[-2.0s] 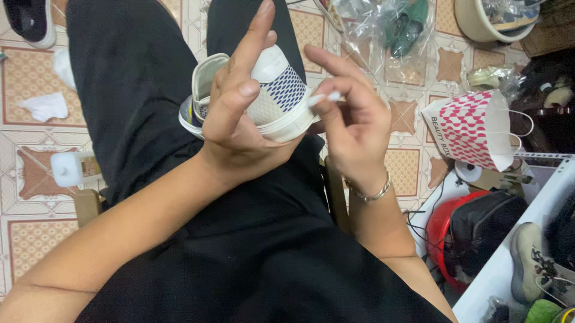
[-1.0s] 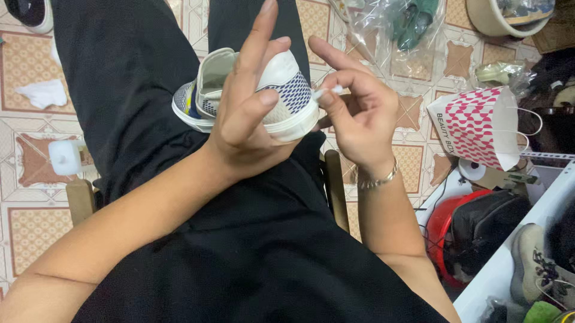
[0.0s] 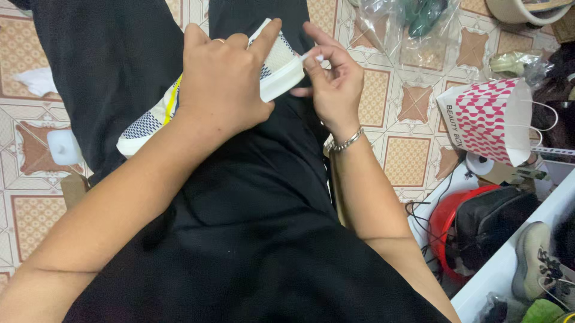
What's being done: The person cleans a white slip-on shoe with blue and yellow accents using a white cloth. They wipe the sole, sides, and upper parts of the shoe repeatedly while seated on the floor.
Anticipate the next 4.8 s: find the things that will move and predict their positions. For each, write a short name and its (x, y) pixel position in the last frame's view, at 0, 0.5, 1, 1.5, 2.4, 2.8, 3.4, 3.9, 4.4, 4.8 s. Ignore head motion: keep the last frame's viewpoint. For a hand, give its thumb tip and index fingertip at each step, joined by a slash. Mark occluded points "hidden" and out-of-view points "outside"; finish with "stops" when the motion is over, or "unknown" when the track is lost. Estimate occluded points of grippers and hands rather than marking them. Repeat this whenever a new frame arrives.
small folded white cloth: (314, 58) (309, 62) (299, 64) (296, 66) (304, 55) (303, 60) (296, 67) (296, 72) (301, 67) (305, 65)
right hand: (304, 55)/(303, 54) (300, 58)/(297, 57) (291, 65)/(287, 61) (288, 68)/(285, 65) (296, 52)/(293, 49) (293, 59)/(294, 61) (287, 68)/(286, 65) (286, 73)/(286, 68) (290, 64)/(290, 63) (295, 63)/(293, 59)

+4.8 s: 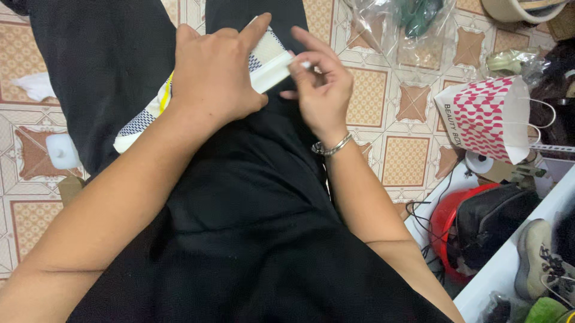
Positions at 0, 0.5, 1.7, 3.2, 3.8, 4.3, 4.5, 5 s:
white checkered slip-on shoe: (208, 86) (208, 83) (207, 89) (215, 85) (223, 98) (226, 97) (224, 99) (220, 100)
small folded white cloth: (303, 65) (291, 68) (296, 60) (297, 53) (303, 54) (311, 45) (299, 59) (283, 70)
left hand: (253, 95)/(263, 16) (256, 94)/(265, 11) (252, 96)/(262, 17) (195, 146)/(172, 101) (208, 151)/(194, 116) (214, 150)/(197, 114) stops
right hand: (293, 63)/(291, 59) (282, 66)/(283, 65) (284, 54)/(284, 52) (287, 49)/(293, 48) (291, 51)/(293, 50) (300, 41)/(302, 44) (287, 60)/(292, 58) (276, 73)/(282, 71)

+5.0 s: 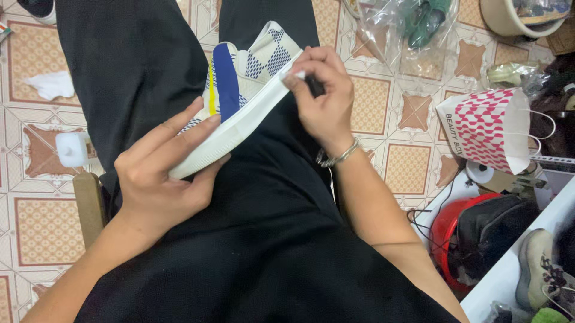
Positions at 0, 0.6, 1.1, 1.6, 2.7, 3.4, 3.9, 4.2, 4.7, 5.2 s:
white checkered slip-on shoe: (239, 100) (236, 101) (230, 101) (228, 100) (244, 94) (250, 91) (250, 94) (249, 87) (250, 88) (252, 93)
small folded white cloth: (296, 75) (310, 60) (289, 72) (317, 58) (295, 83) (264, 117) (272, 111) (257, 125) (266, 117) (277, 106)
left hand: (228, 146)/(217, 111) (217, 148)/(207, 116) (216, 145)/(205, 112) (203, 146)/(196, 118) (227, 142)/(217, 106) (229, 146)/(225, 110) (221, 152)/(228, 114) (226, 149)/(224, 110) (220, 151)/(228, 112) (220, 152)/(229, 113)
right hand: (288, 78)/(294, 76) (302, 56)/(302, 57) (283, 77)/(287, 76) (307, 55)/(310, 55) (285, 78)/(290, 78) (255, 114)/(263, 111) (260, 111)/(266, 110) (250, 131)/(258, 127) (256, 119)/(261, 118) (263, 106)/(268, 107)

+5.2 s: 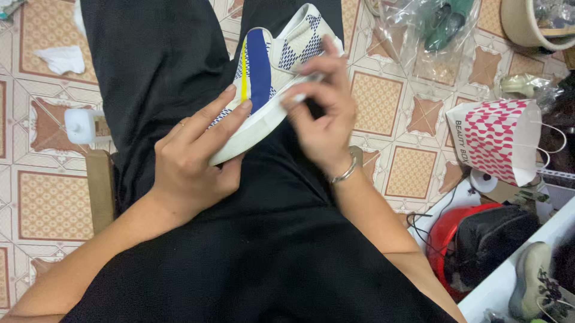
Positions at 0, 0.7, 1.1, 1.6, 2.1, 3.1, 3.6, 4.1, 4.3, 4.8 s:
white checkered slip-on shoe: (273, 83) (271, 81) (263, 83) (248, 82) (245, 80) outside (260, 42) (228, 83) (216, 99) (234, 87)
small folded white cloth: (296, 98) (298, 101) (320, 81) (365, 71) (291, 113) (358, 76) (356, 7) (313, 39) (331, 74) (360, 54)
left hand: (235, 140)/(249, 102) (239, 137)/(241, 97) (240, 136)/(235, 101) (210, 128)/(207, 97) (208, 124)/(202, 86) (144, 52)/(99, 2) (223, 130)/(189, 66) (261, 125)/(226, 18) (254, 133)/(219, 74) (161, 122)/(168, 58)
right hand: (282, 97)/(287, 98) (284, 100)/(292, 99) (309, 73)/(318, 75) (355, 66)/(358, 65) (288, 112)/(293, 109) (357, 76)/(360, 71) (365, 7)/outside (310, 44)/(310, 32) (327, 79)/(333, 63) (365, 49)/(358, 47)

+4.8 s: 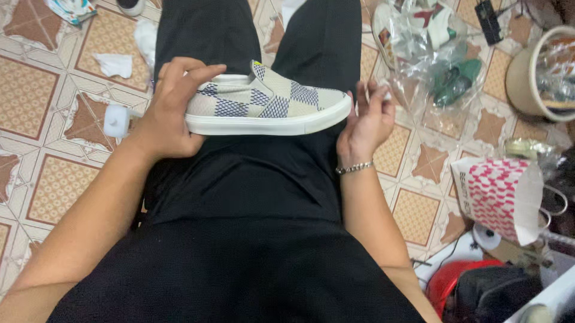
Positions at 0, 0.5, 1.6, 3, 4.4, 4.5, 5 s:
small folded white cloth: (381, 92) (381, 91) (359, 99) (352, 103) (346, 111) (329, 119) (329, 123)
left hand: (199, 125)/(220, 72) (257, 126)/(266, 79) (316, 119)/(324, 84) (315, 124)/(321, 86) (315, 127)/(313, 92) (313, 129)/(315, 91) (310, 130)/(312, 94)
right hand: (386, 88)/(380, 86) (380, 95)/(375, 92) (354, 96)/(356, 94) (347, 101)/(350, 101) (339, 105)/(343, 105) (327, 115)/(326, 116) (328, 119)/(329, 118)

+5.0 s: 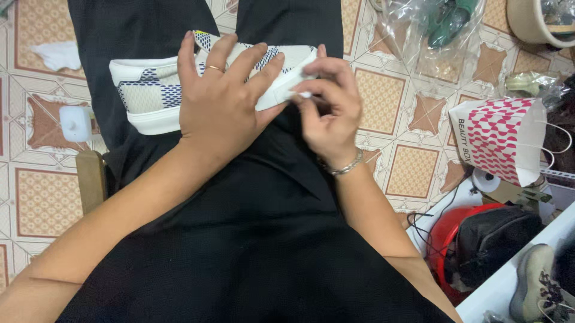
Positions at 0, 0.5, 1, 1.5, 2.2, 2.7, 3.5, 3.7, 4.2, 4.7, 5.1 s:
small folded white cloth: (299, 95) (283, 87) (318, 81) (323, 73) (318, 76) (323, 74) (323, 79) (324, 70) (304, 81) (282, 94) (355, 51)
left hand: (279, 105)/(273, 61) (279, 99)/(273, 58) (282, 100)/(273, 63) (280, 109)/(280, 72) (280, 103)/(276, 67) (277, 104)/(275, 65) (280, 100)/(275, 62) (280, 98)/(271, 58) (280, 95)/(270, 55) (282, 96)/(269, 52) (277, 113)/(272, 76)
right hand: (297, 89)/(297, 89) (284, 87)/(286, 86) (309, 73)/(311, 73) (316, 66)/(317, 69) (308, 72)/(312, 75) (313, 73)/(316, 72) (315, 76)/(316, 74) (317, 68)/(321, 68) (300, 73)/(297, 75) (286, 99)/(286, 98) (362, 52)/(351, 47)

